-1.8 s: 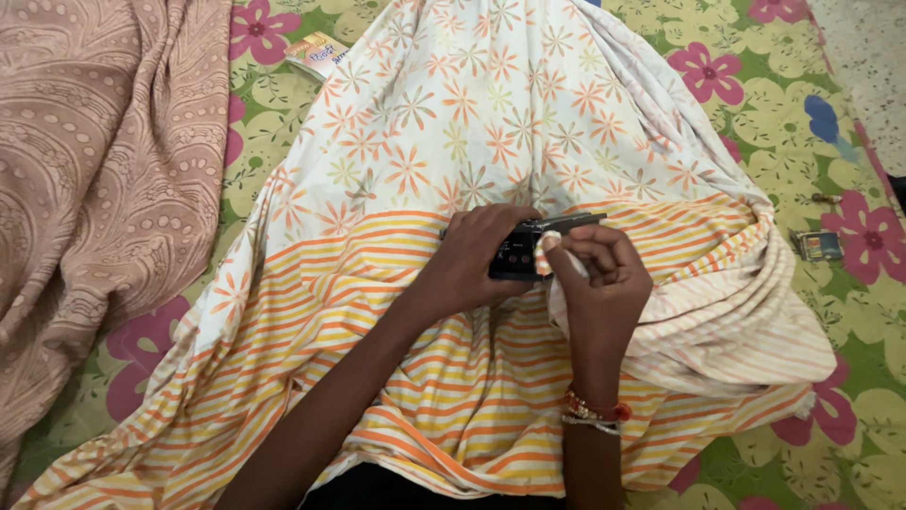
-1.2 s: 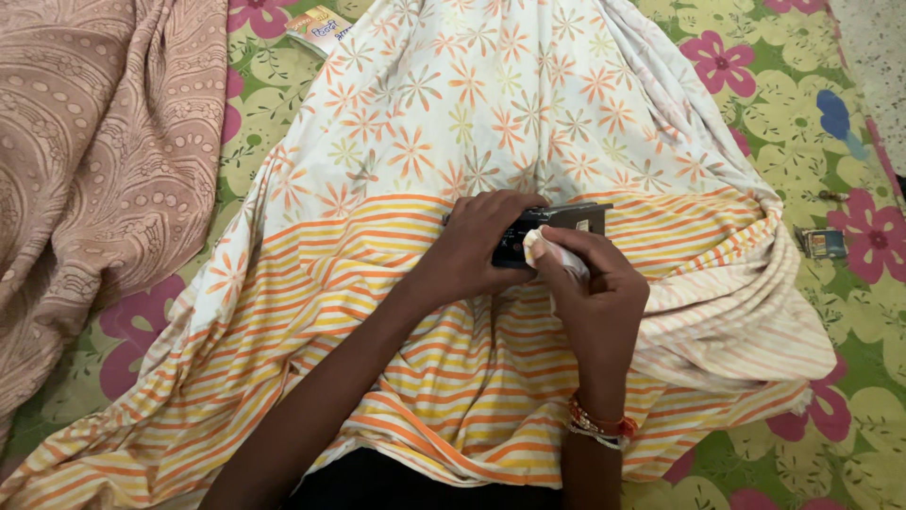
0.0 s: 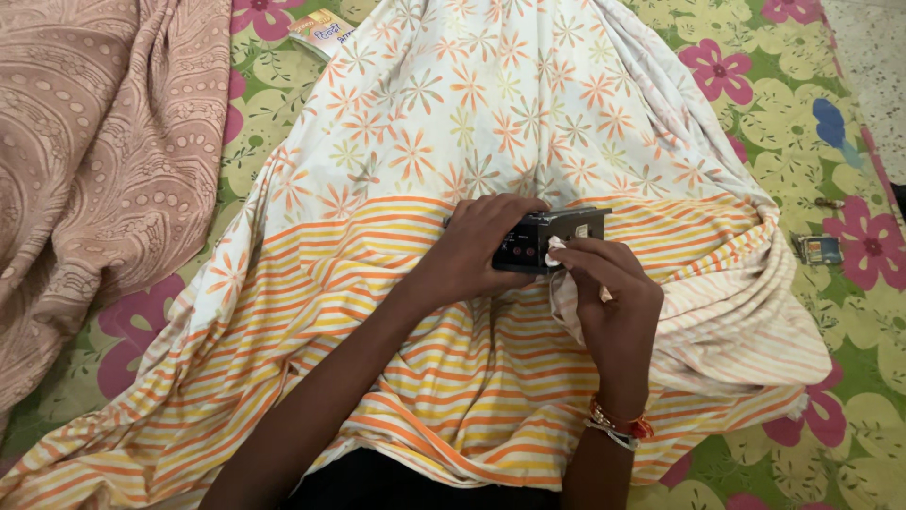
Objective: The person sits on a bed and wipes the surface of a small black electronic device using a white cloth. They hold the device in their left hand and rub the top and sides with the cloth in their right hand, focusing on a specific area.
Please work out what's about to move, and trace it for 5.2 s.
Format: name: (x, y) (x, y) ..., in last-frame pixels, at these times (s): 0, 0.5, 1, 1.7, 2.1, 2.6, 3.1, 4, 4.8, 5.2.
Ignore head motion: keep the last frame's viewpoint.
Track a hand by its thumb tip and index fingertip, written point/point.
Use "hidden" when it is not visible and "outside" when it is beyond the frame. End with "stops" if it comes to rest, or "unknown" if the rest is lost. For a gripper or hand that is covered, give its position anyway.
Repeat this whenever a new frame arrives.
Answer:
right hand: (572, 260)/(561, 242) (576, 263)/(563, 241) (583, 258)/(572, 247) (564, 258)/(547, 259) (618, 247)/(566, 253) (601, 261)/(561, 254) (563, 262)/(558, 249) (555, 275)/(547, 258) (556, 267)/(550, 256) (575, 272)/(560, 254)

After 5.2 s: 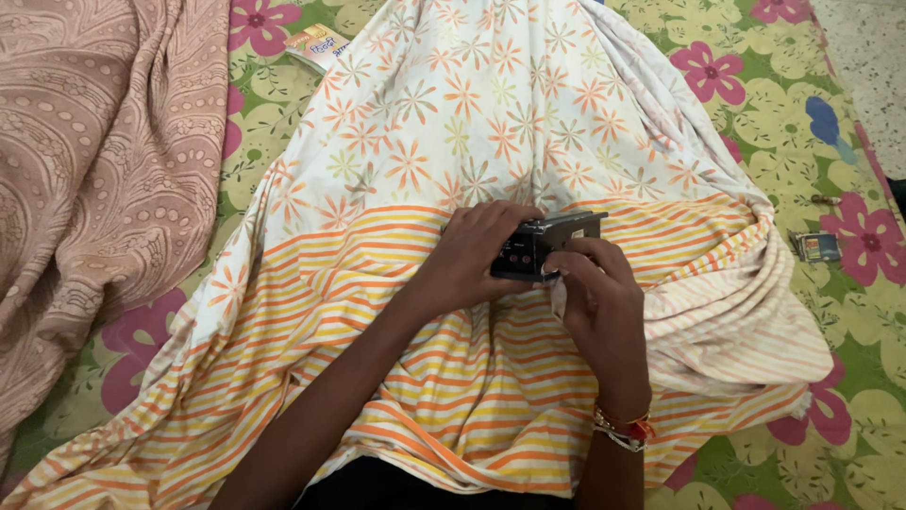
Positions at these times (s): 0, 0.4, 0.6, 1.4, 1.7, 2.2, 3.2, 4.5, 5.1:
white striped cloth: (691, 315) (691, 315) (692, 315) (698, 316) (702, 315) (700, 317) (703, 315) (710, 318) (713, 316)
right hand: (571, 278)/(556, 261) (550, 272)/(546, 261) (545, 274)/(546, 263) (568, 265)/(561, 260) (581, 256)/(585, 250) (582, 253)/(583, 246) (588, 255)/(589, 247) (603, 247)/(602, 240) (600, 245)/(602, 239)

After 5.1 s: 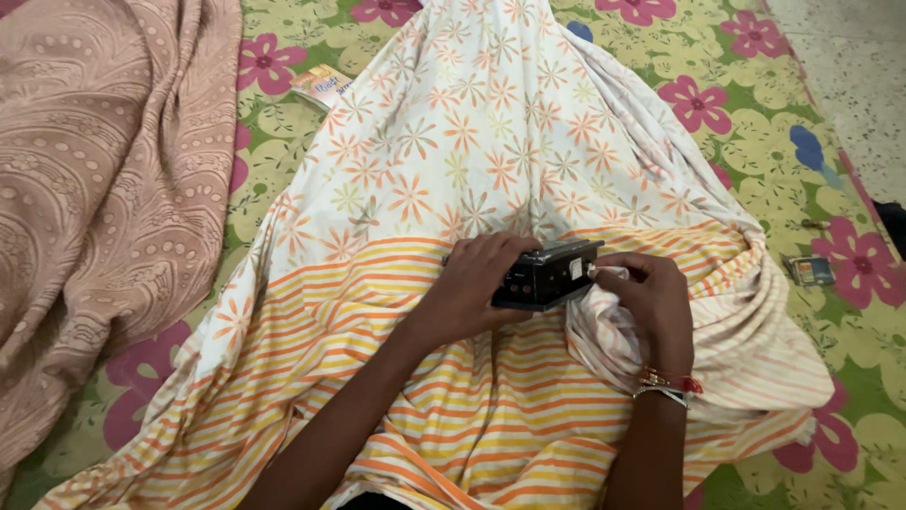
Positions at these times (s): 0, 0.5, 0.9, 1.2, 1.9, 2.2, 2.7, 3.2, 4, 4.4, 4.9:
right hand: (597, 274)/(599, 268) (590, 257)/(609, 248) (597, 262)/(606, 248) (600, 250)/(613, 243) (594, 254)/(608, 247) (598, 249)/(611, 247) (583, 254)/(598, 254) (561, 268)/(578, 270) (586, 252)/(600, 249) (548, 272)/(562, 270) (588, 273)/(602, 266)

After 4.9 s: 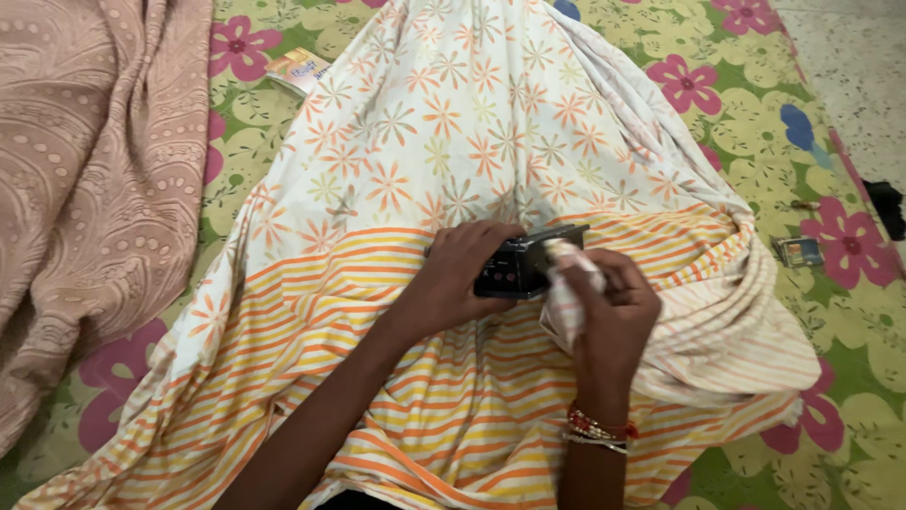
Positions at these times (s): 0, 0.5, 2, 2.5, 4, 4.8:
small black electronic device: (514, 264) (514, 264) (515, 259) (516, 261) (515, 262) (534, 248)
left hand: (512, 306)/(520, 232) (508, 306)/(516, 229) (508, 308)/(516, 230) (510, 306)/(516, 232) (503, 305)/(494, 221) (517, 283)/(521, 223)
right hand: (567, 261)/(582, 254) (568, 234)/(572, 226) (569, 288)/(571, 274) (542, 292)/(544, 285) (590, 262)/(597, 264) (590, 273)/(595, 264)

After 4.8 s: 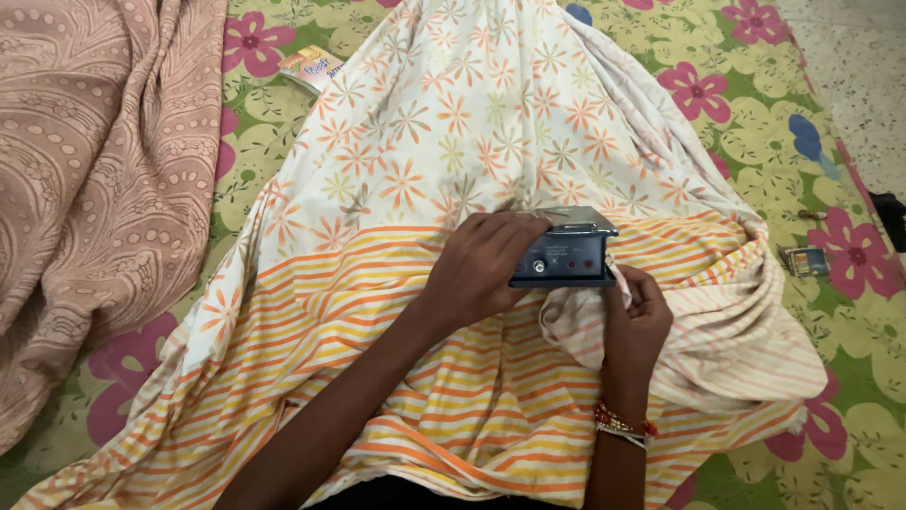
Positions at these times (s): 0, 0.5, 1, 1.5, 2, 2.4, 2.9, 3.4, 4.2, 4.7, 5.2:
small black electronic device: (555, 251) (551, 254) (566, 253) (565, 260) (555, 253) (578, 251) (584, 253) (572, 246) (565, 256) stops
white striped cloth: (689, 336) (695, 339) (687, 327) (665, 329) (695, 325) (671, 318) (682, 323) (688, 318) (687, 327) (691, 328) (696, 328)
left hand: (536, 285)/(543, 225) (536, 273)/(525, 220) (541, 277)/(547, 221) (533, 289)/(528, 222) (548, 287)/(524, 225) (530, 283)/(517, 217) (528, 265)/(529, 223) (534, 282)/(521, 221) (527, 292)/(529, 223) (528, 300)/(526, 223) (536, 301)/(528, 223)
right hand: (606, 277)/(611, 268) (637, 291)/(647, 282) (636, 286)/(635, 278) (694, 303)/(696, 300) (588, 240)/(606, 232) (525, 234)/(531, 224) (515, 237)/(523, 224) (534, 261)/(548, 248) (512, 297)/(519, 287) (550, 296)/(561, 295) (581, 292)/(591, 288)

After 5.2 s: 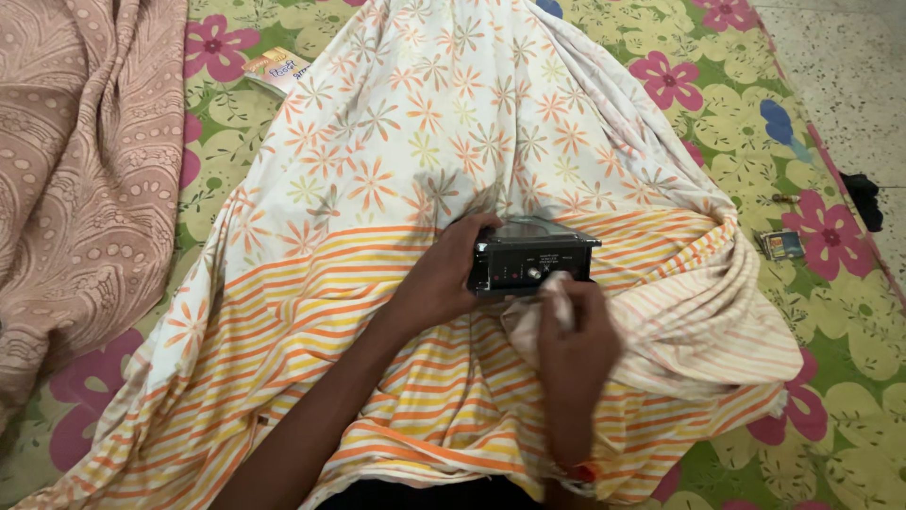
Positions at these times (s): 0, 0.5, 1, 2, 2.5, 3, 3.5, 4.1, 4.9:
left hand: (508, 300)/(495, 221) (500, 299)/(496, 223) (496, 291)/(495, 221) (495, 285)/(497, 229) (504, 272)/(501, 225) (518, 283)/(495, 229) (506, 314)/(498, 234) (498, 332)/(499, 246) (503, 336)/(508, 294)
right hand: (550, 289)/(561, 284) (500, 299)/(511, 287) (477, 305)/(489, 295) (484, 301)/(495, 286) (492, 305)/(501, 291) (518, 305)/(523, 292) (551, 292)/(559, 276) (541, 309)/(545, 302) (559, 305)/(561, 292)

